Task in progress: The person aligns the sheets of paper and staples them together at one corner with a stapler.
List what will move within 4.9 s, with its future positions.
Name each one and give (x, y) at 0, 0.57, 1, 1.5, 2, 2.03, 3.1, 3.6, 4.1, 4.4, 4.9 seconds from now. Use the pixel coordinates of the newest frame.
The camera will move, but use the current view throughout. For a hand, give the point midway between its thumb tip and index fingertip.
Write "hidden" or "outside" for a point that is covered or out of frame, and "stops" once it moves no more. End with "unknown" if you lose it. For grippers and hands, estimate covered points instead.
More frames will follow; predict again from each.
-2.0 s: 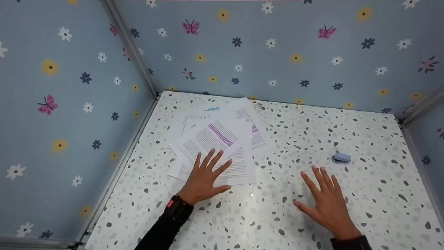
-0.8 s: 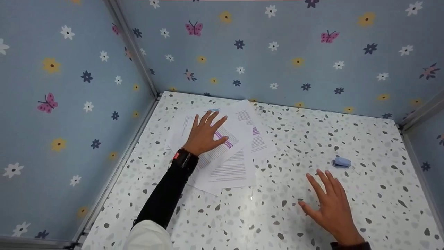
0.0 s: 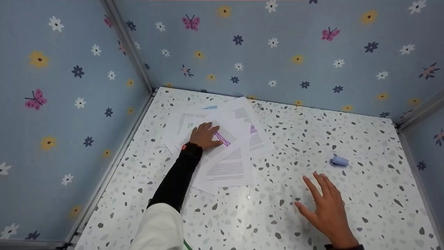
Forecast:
printed sheet with purple highlight: (213, 146) (215, 149) (217, 148) (220, 151) (224, 155) (224, 155) (235, 167) stops

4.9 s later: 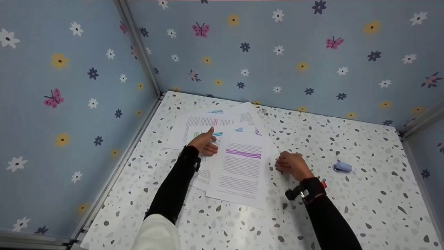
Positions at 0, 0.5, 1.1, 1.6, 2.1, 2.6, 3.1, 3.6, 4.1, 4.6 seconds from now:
printed sheet with purple highlight: (239, 169) (243, 171) (244, 170) (244, 174) (244, 174) (244, 174) (254, 169) (261, 170) (274, 168) (283, 170)
left hand: (210, 131) (214, 133) (219, 133) (227, 144) (227, 148) (228, 148) (233, 146) (240, 146) (251, 143) (261, 145)
right hand: (275, 153) (272, 153) (270, 152) (262, 154) (260, 157) (261, 157) (271, 153) (279, 153) (293, 150) (303, 153)

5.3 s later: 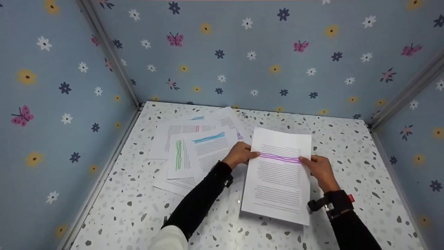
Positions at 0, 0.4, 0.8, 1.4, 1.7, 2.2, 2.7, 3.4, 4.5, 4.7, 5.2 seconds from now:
printed sheet with purple highlight: (278, 174) (285, 181) (287, 186) (287, 194) stops
left hand: (254, 151) (260, 158) (260, 164) (258, 174) (257, 177) (256, 176) (256, 177) (256, 177) (218, 148) stops
right hand: (295, 155) (301, 161) (302, 165) (301, 175) (304, 180) (303, 177) (303, 173) (303, 172) (303, 164) (303, 167) (300, 168)

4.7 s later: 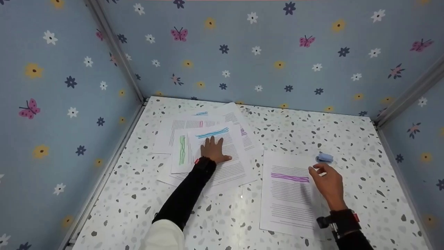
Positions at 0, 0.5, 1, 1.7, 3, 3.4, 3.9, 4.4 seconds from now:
printed sheet with blue highlight: (221, 156) (218, 156) (218, 157) (224, 167) (223, 167) (223, 167) (223, 167) (226, 170)
left hand: (222, 146) (220, 147) (222, 149) (227, 157) (191, 140) (193, 141) (195, 141) (201, 143)
right hand: (306, 164) (304, 165) (302, 165) (295, 165) (250, 155) stops

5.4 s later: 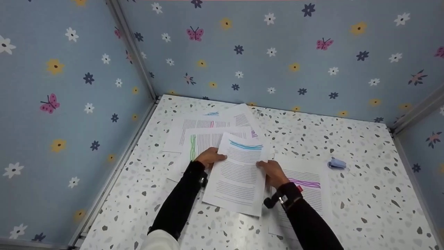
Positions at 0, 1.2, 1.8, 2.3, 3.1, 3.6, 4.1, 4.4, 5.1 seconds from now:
printed sheet with blue highlight: (238, 172) (257, 167) (265, 170) (279, 177) (299, 186) (303, 188) (304, 189) (306, 194) (305, 195)
left hand: (222, 153) (238, 148) (244, 150) (258, 157) (275, 164) (275, 169) (273, 172) (273, 175) (272, 176)
right hand: (252, 160) (270, 153) (279, 155) (293, 163) (313, 170) (319, 173) (324, 176) (325, 180) (323, 181)

